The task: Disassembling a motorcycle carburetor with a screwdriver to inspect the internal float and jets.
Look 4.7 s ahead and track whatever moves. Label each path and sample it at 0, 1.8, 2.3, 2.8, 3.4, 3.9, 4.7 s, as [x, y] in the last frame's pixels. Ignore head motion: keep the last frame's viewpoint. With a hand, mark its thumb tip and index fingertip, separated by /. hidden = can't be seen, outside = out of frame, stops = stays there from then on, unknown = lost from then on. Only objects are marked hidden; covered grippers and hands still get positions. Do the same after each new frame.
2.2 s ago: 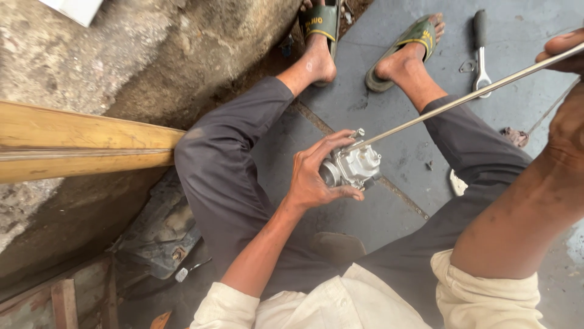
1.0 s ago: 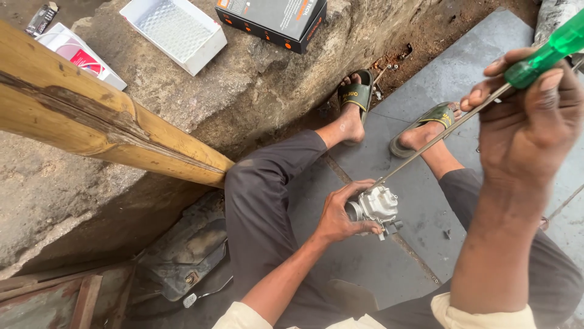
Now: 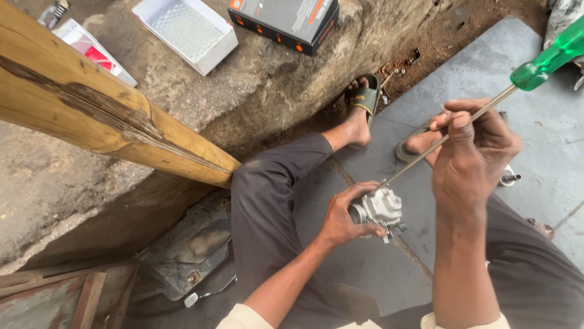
silver metal carburetor: [379, 209] [373, 190] [375, 203] [369, 205] [363, 201] [374, 204] [371, 192]
long screwdriver with green handle: [490, 105] [497, 174] [432, 181] [395, 210] [396, 213] [404, 219] [389, 212]
left hand: [385, 236]/[376, 189] [382, 217]/[372, 171] [378, 214]/[377, 180] [362, 196]/[374, 177] [350, 186]/[367, 171] [364, 188]/[376, 173] [375, 193]/[362, 169]
right hand: [458, 115]/[450, 114] [533, 171]/[525, 158] [423, 181]/[422, 179] [390, 210]/[385, 196] [385, 228]/[385, 193] [374, 222]/[390, 197] [360, 220]/[390, 188]

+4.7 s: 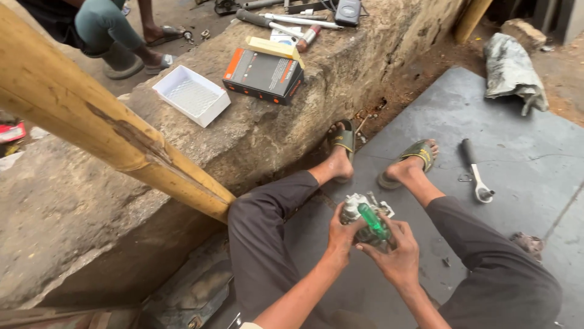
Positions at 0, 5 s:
left hand: [368, 220]/[355, 201] [385, 225]/[378, 201]

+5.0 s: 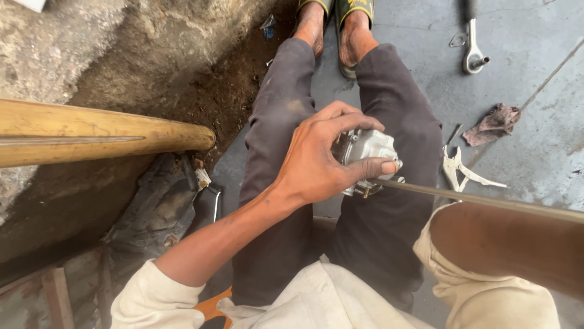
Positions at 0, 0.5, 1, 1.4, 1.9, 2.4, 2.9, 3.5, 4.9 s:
silver metal carburetor: [367, 160] [365, 171] [364, 169] [360, 172] [340, 178] [321, 142] [325, 112] [335, 94] [339, 64]
long screwdriver with green handle: hidden hidden outside [559, 177] outside outside outside outside outside
left hand: [390, 171]/[379, 129] [388, 173]/[375, 132] [388, 169]/[375, 133] [383, 171]/[373, 135] [357, 166]/[353, 140] [320, 101]/[318, 90] [332, 77]/[326, 77] [294, 51]/[323, 62] [337, 106]/[334, 16]

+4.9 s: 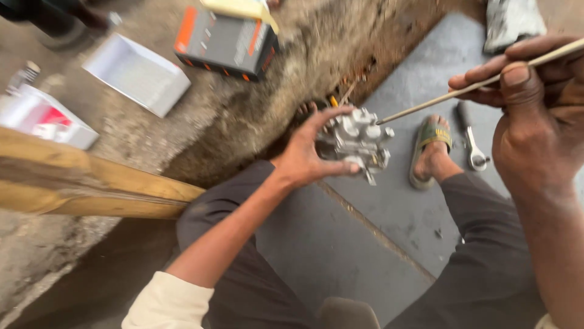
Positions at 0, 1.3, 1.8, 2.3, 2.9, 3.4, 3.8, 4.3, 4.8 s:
silver metal carburetor: [356, 143] [337, 139] [336, 140] [337, 144] [341, 155] [338, 168] stops
long screwdriver with green handle: [516, 70] [422, 87] [426, 85] [428, 78] [423, 54] [433, 32] [436, 32] [441, 22] [439, 18]
left hand: [355, 173]/[352, 113] [343, 167]/[340, 114] [342, 168]/[338, 116] [342, 172]/[340, 121] [345, 180]/[341, 131] [342, 186]/[339, 141] stops
right hand: [513, 69]/[508, 63] [432, 85]/[422, 99] [429, 89]/[434, 86] [412, 89]/[418, 85] [396, 87]/[397, 70] [388, 102]/[390, 86] [381, 107]/[384, 87] [382, 102]/[386, 80] [383, 99]/[389, 79]

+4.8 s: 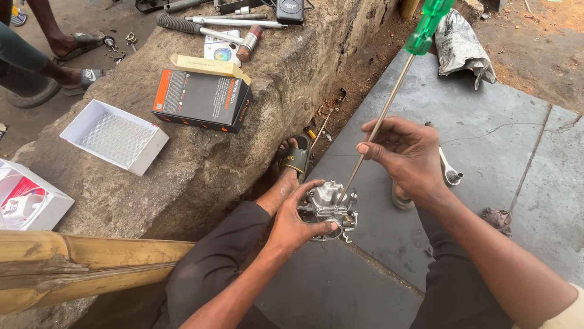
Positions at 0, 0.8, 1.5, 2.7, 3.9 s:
long screwdriver with green handle: [401, 76] [402, 75] [392, 107] [397, 112] [389, 114]
left hand: [337, 230]/[325, 185] [338, 230]/[328, 185] [338, 223]/[325, 178] [339, 224]/[320, 169] [346, 233]/[334, 183]
right hand: [362, 149]/[365, 130] [365, 150]/[366, 128] [369, 136]/[369, 121] [387, 119]/[390, 102] [369, 128]/[373, 114]

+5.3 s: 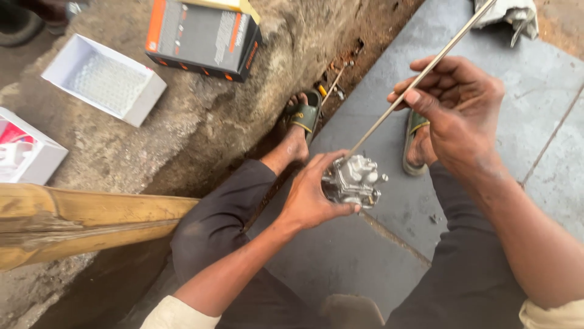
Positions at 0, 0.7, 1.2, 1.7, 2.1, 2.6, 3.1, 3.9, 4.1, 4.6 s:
long screwdriver with green handle: [447, 48] [471, 30] [471, 28] [472, 35] [471, 33] [480, 59] [415, 149] [368, 177] [397, 127] hidden
left hand: [357, 209]/[347, 153] [359, 213]/[348, 156] [358, 213]/[349, 156] [357, 213]/[348, 155] [358, 213]/[349, 154] [357, 210]/[351, 153] [355, 201]/[348, 145] [352, 200]/[345, 144] [344, 198]/[343, 145] [352, 212]/[354, 166]
right hand: [403, 91]/[410, 69] [402, 98]/[405, 80] [400, 102]/[403, 80] [404, 97]/[411, 75] [406, 96]/[411, 72] [448, 78]/[454, 56] [405, 178]/[400, 167] [371, 198]/[368, 194] [394, 146]/[388, 146] unknown

